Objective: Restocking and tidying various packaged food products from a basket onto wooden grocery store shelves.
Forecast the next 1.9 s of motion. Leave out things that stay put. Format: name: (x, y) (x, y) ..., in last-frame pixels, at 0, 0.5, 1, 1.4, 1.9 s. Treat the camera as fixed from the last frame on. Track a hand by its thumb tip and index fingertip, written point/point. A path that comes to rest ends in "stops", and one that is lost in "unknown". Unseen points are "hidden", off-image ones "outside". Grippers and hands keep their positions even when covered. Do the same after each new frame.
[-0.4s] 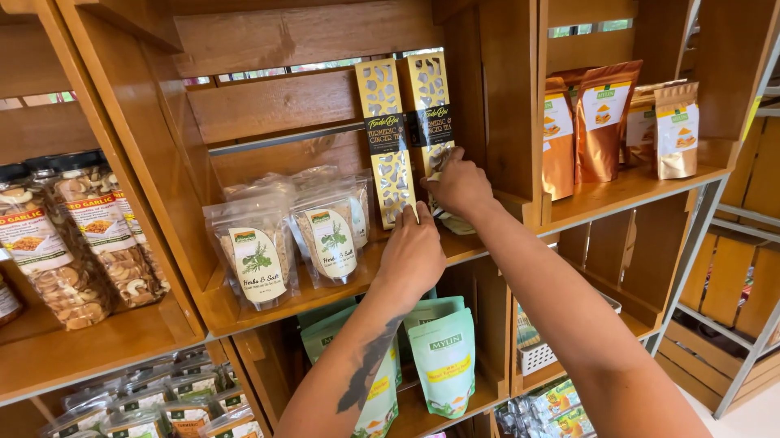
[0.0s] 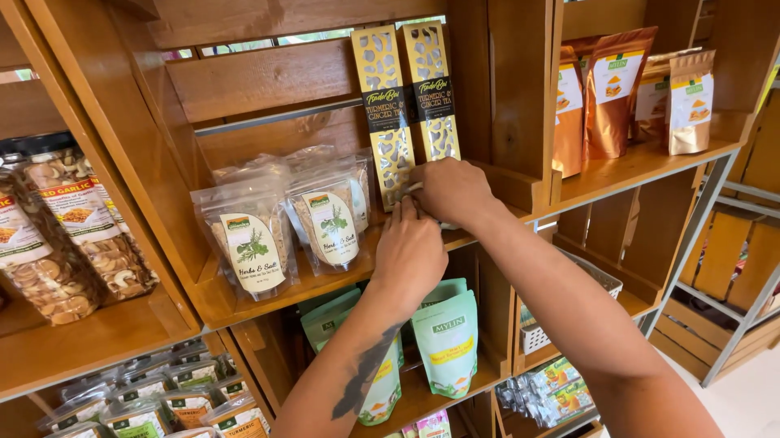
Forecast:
crumpled cream patterned cloth: (436, 212) (447, 220) (568, 436) outside outside
left hand: (434, 239)/(418, 211) (445, 248)/(426, 202) outside/(558, 393) outside outside
right hand: (417, 194)/(412, 186) (440, 196)/(440, 172) (559, 415)/(557, 392) outside outside

